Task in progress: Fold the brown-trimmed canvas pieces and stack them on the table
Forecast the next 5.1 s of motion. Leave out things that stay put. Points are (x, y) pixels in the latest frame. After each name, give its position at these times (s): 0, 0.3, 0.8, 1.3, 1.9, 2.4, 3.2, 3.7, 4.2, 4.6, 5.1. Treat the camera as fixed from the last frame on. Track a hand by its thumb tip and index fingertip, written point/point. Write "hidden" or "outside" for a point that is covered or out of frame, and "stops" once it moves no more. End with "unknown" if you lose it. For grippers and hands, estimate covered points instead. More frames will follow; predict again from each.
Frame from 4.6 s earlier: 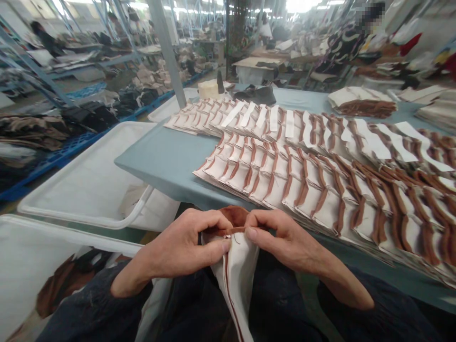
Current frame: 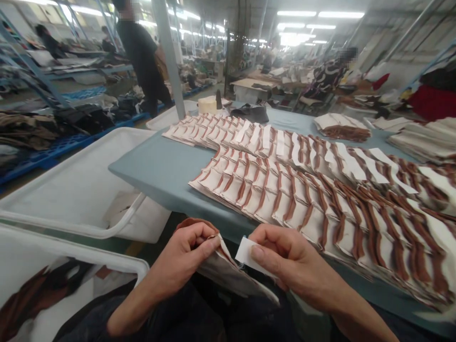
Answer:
brown-lined cream canvas piece: (219, 263) (225, 265) (213, 263) (209, 262) (193, 257) (195, 249) (208, 255) (201, 253) (222, 246) (217, 262) (234, 268)
white fabric strip: (249, 255) (237, 252) (228, 254) (224, 255) (223, 262) (221, 259) (223, 271) (234, 304) (229, 314) (228, 299) (240, 299)
left hand: (221, 236)/(216, 251) (230, 241)/(231, 257) (221, 244)/(225, 258) (219, 241)/(224, 254) (216, 266)/(223, 255) (209, 255)/(216, 256) (212, 255)/(222, 256) (222, 273)/(235, 271) (218, 283)/(227, 276) (215, 273)/(220, 276) (227, 275)/(246, 273)
right hand: (245, 247)/(247, 261) (235, 248)/(239, 263) (226, 254)/(232, 266) (224, 250)/(230, 261) (217, 252)/(228, 266) (214, 250)/(224, 267) (218, 249)/(222, 254) (226, 261)/(218, 239) unknown

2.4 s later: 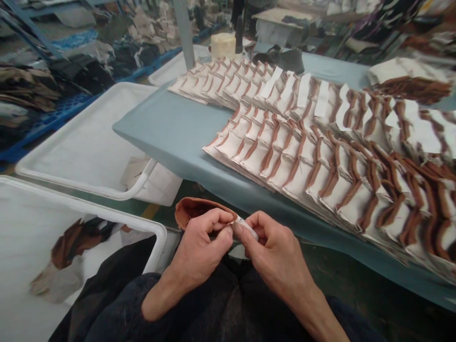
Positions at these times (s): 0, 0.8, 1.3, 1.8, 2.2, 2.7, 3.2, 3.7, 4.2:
brown-lined cream canvas piece: (214, 220) (230, 228) (221, 226) (247, 221) (243, 238) (266, 248) (269, 251) (258, 249) (255, 251)
white fabric strip: (244, 233) (248, 247) (264, 284) (258, 293) (257, 279) (276, 284) (276, 292) (263, 289) (257, 294)
left hand: (231, 228)/(238, 230) (236, 229)/(247, 231) (248, 250)/(264, 249) (243, 259)/(252, 253) (241, 249)/(247, 255) (256, 254)/(283, 256) (256, 257)/(276, 255) (267, 264)/(245, 265) (273, 264)/(241, 264)
right hand: (236, 224)/(246, 240) (242, 223)/(245, 228) (251, 237)/(241, 212) unknown

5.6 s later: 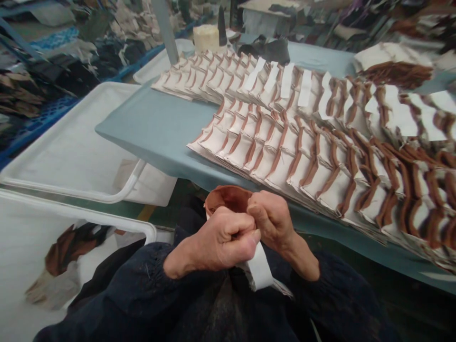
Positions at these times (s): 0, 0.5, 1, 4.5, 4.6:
brown-lined cream canvas piece: (239, 223) (219, 235) (216, 241) hidden hidden
white fabric strip: (259, 268) (235, 254) (231, 262) hidden hidden
left hand: (257, 234)/(232, 243) (203, 212)/(210, 238) (216, 220)/(206, 243) unknown
right hand: (253, 205)/(257, 222) (230, 199)/(242, 221) (223, 203)/(236, 224) unknown

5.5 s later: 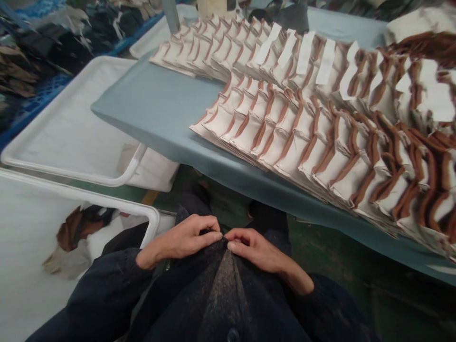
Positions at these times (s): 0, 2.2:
left hand: (222, 237)/(215, 243) (194, 208)/(192, 217)
right hand: (224, 246)/(224, 253) (348, 283)/(311, 273)

